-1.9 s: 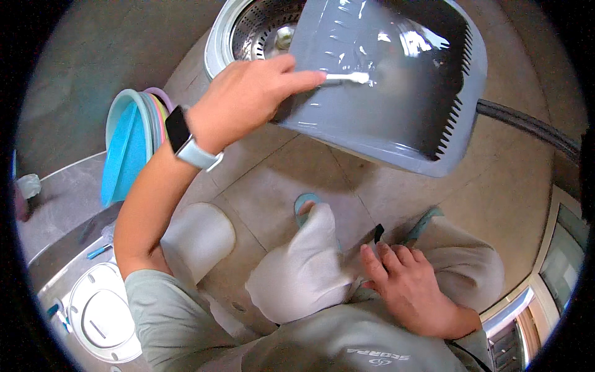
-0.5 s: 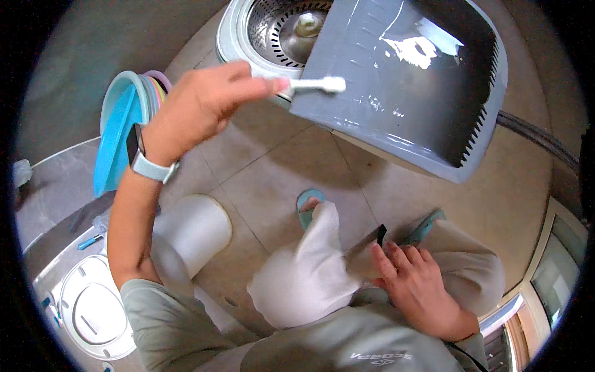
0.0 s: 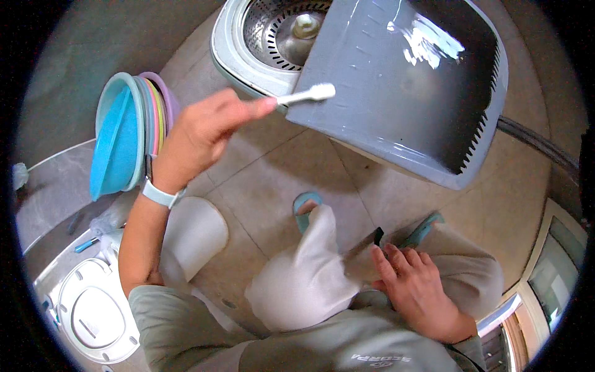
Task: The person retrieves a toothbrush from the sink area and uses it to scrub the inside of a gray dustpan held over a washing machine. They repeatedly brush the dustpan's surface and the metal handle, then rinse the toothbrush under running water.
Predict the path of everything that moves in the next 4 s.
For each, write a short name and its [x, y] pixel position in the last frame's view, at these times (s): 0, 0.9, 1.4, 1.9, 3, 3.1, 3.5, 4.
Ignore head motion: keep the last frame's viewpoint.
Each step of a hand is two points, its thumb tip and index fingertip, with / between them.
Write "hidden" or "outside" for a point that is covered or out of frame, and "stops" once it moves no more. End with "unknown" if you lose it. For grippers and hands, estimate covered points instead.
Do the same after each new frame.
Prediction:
white toothbrush: [297, 97] [279, 93] [452, 130] [456, 111] [341, 92] [359, 39] outside [460, 45]
left hand: [227, 116]/[269, 94] [231, 131]/[253, 105] [404, 196]/[405, 154] [291, 163]/[287, 137] [276, 142]/[274, 125] [274, 142]/[273, 126] [275, 143]/[275, 129] [247, 146]/[251, 128]
right hand: [378, 282]/[376, 246] [378, 275]/[377, 242] [417, 165]/[393, 142] [487, 108]/[483, 103] [407, 83]/[409, 76] [410, 58]/[410, 50] outside [482, 62]/[479, 48]

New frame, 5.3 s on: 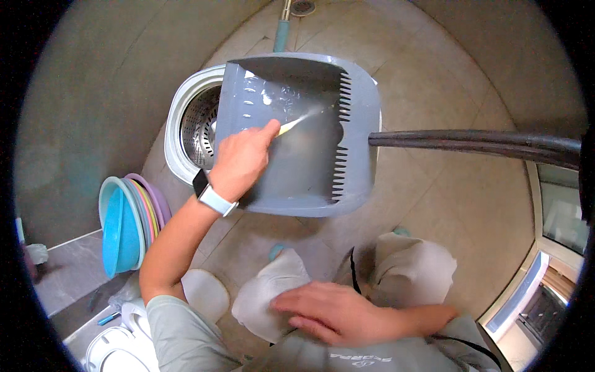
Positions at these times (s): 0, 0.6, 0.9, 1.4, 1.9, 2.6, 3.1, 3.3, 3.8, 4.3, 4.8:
white toothbrush: [290, 125] [280, 67] [306, 72] [336, 90] [344, 71] [352, 129] [332, 122] [301, 126] [319, 119] [327, 126] [282, 141]
left hand: [262, 137]/[269, 128] [250, 107]/[272, 76] [265, 110]/[286, 80] [293, 109]/[317, 84] [297, 87]/[337, 74] [300, 131]/[347, 120] [280, 137]/[328, 117] [250, 154]/[287, 132] [265, 149]/[303, 122] [266, 154]/[315, 126] [245, 160]/[271, 141]
right hand: [293, 319]/[276, 299] [326, 337]/[302, 319] [322, 343]/[303, 327] [315, 347]/[296, 331] [310, 352]/[292, 338] [306, 356]/[292, 338] [311, 360]/[298, 344] [314, 360]/[299, 343] [314, 360]/[296, 344] [314, 358]/[291, 339] [328, 251]/[323, 202]

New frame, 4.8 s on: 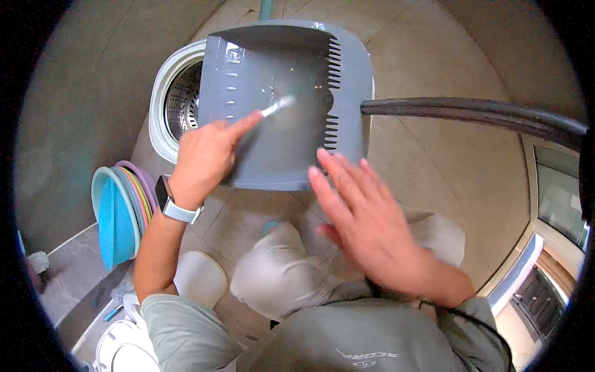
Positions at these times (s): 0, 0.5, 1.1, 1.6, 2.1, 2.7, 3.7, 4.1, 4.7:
white toothbrush: [270, 110] [320, 92] [316, 88] [322, 44] [317, 90] [318, 49] [281, 97] [302, 142] [344, 140]
gray dustpan with long metal handle: [286, 108] [286, 108] [291, 101] [297, 96] [290, 101] [290, 113] [302, 117] [309, 119] [314, 115]
left hand: [230, 133]/[257, 110] [268, 110]/[311, 84] [264, 99]/[312, 78] [263, 73]/[308, 52] [260, 100]/[309, 80] [258, 70]/[305, 53] [233, 121]/[267, 101] [244, 163]/[283, 146] [286, 131]/[340, 127]
right hand: [322, 227]/[314, 174] [338, 146]/[349, 108] [537, 161]/[507, 88] [536, 158]/[505, 88] [554, 123]/[540, 70] [541, 129]/[534, 86] [541, 133]/[539, 90] [546, 134]/[540, 89] [544, 137]/[537, 96]

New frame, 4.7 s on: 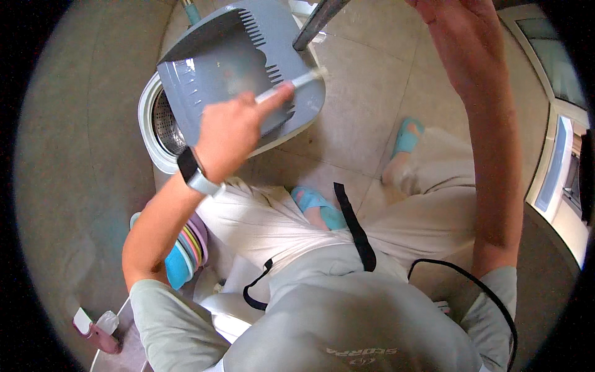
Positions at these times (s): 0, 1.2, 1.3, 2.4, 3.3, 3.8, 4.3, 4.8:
white toothbrush: [293, 85] [296, 110] [284, 95] [255, 130] [287, 123] [279, 132] [292, 136] [305, 109]
gray dustpan with long metal handle: [242, 79] [233, 89] [232, 91] [232, 92] [235, 87] [235, 81] [235, 80] [235, 76]
left hand: [242, 104]/[282, 76] [247, 129]/[285, 101] [242, 125]/[278, 96] [215, 162]/[248, 134] [242, 145]/[282, 122] [227, 160]/[263, 137] [248, 150]/[291, 130] [260, 130]/[303, 108]

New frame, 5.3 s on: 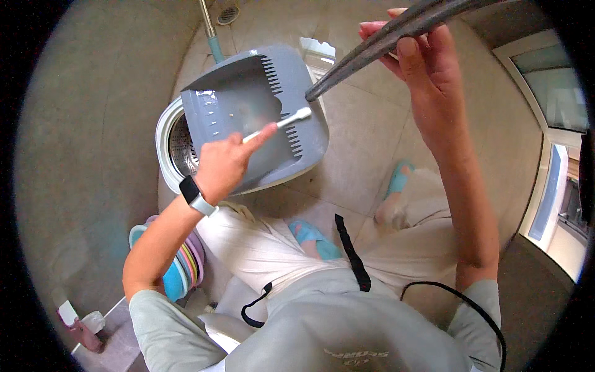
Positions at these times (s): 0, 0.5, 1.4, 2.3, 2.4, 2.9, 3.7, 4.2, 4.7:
white toothbrush: [281, 123] [270, 67] [287, 77] [286, 91] [265, 90] [246, 117] [278, 87] [282, 101] [246, 135]
left hand: [240, 144]/[271, 121] [235, 86]/[265, 65] [252, 98]/[280, 79] [251, 117]/[278, 94] [233, 122]/[255, 96] [228, 151]/[239, 127] [241, 112]/[272, 88] [247, 127]/[272, 104] [215, 163]/[234, 142]
right hand: [405, 40]/[396, 17] [404, 37]/[391, 9] [403, 36]/[389, 9] [407, 34]/[393, 8] [407, 34]/[393, 9] [414, 32]/[397, 8] [414, 34]/[398, 7] [403, 35]/[388, 9] [451, 33]/[396, 5]

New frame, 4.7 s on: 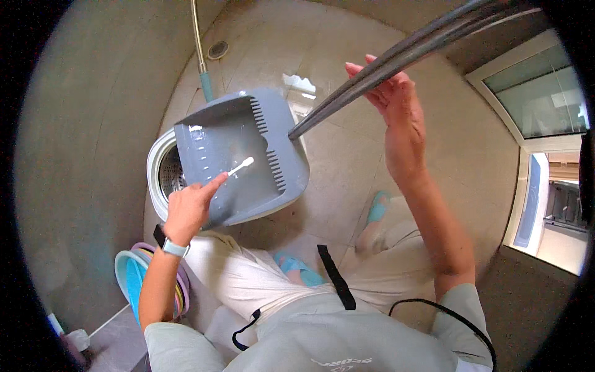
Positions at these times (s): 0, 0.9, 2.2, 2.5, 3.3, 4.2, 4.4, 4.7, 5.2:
white toothbrush: [235, 169] [305, 112] [290, 166] [258, 151] [380, 78] [363, 98] [392, 68] [385, 52] [348, 80]
left hand: [206, 194]/[224, 175] [282, 152]/[290, 119] [320, 211]/[280, 180] [249, 220]/[236, 190] [238, 98]/[250, 77] [287, 85]/[299, 72] [283, 86]/[297, 74] [307, 87]/[314, 70] [308, 88]/[311, 72]
right hand: [410, 80]/[367, 57] [419, 78]/[384, 64] [295, 186]/[300, 177] [277, 164]/[269, 151] [394, 100]/[391, 85] [390, 105]/[389, 98] [410, 91]/[409, 81] [409, 70]/[403, 61] [380, 85]/[377, 78]

